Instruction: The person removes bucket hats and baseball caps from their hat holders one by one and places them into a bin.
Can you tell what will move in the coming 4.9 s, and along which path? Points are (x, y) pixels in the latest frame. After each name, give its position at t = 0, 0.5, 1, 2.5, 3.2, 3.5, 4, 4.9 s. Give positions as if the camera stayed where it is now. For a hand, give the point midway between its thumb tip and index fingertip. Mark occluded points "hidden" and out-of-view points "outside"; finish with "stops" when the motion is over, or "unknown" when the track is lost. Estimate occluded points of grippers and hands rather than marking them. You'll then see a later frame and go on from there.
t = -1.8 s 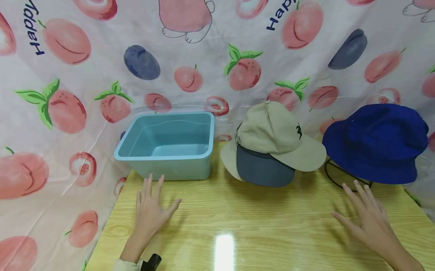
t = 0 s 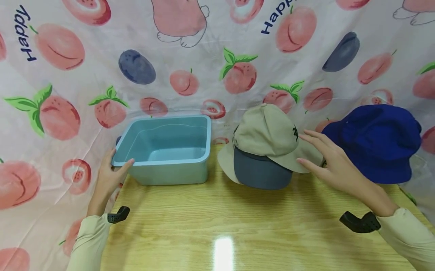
beige cap with black emblem: (272, 135) (272, 135) (272, 135) (271, 140) (271, 136) (273, 132) (280, 123) (264, 105)
right hand: (299, 149) (284, 131) (268, 116) (259, 119) (264, 109) (270, 103) (278, 91) (259, 67)

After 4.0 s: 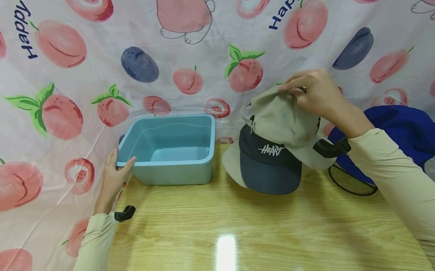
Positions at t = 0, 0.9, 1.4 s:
beige cap with black emblem: (288, 123) (273, 103) (248, 97)
right hand: (286, 89) (267, 64) (241, 55)

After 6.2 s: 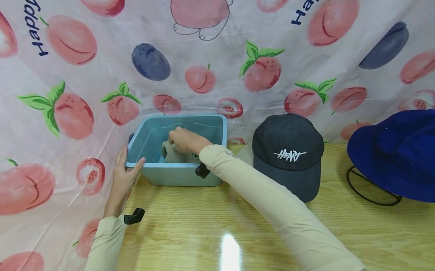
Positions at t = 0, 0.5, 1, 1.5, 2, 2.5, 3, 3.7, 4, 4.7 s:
right hand: (179, 146) (178, 144) (181, 138) (199, 126) (223, 120) (240, 117) (258, 121) (278, 127) stops

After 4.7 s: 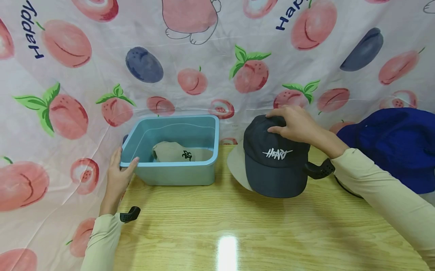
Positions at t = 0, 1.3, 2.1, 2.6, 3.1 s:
dark navy HEART cap: (276, 155) (284, 156) (283, 145) (285, 135) (285, 123)
right hand: (268, 124) (274, 128) (282, 114) (290, 104) (297, 90)

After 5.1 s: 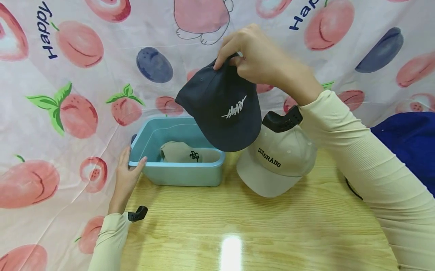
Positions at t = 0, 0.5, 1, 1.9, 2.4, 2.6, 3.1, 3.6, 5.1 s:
dark navy HEART cap: (223, 106) (202, 111) (188, 119) (184, 141) (176, 147) (186, 149) stops
right hand: (226, 61) (206, 70) (190, 86) (180, 118) (170, 139) (170, 147) (173, 147) (183, 138) (228, 124)

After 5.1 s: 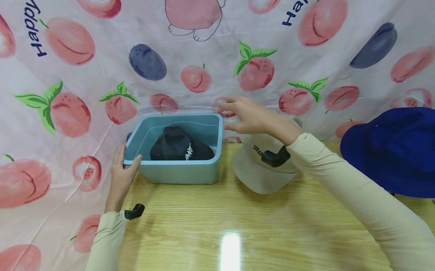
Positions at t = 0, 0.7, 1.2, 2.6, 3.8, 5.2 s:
beige COLORADO cap: (269, 158) (269, 158) (269, 158) (275, 154) (279, 149) (279, 157)
right hand: (222, 121) (245, 120) (259, 122) (275, 127) (287, 113) (278, 131)

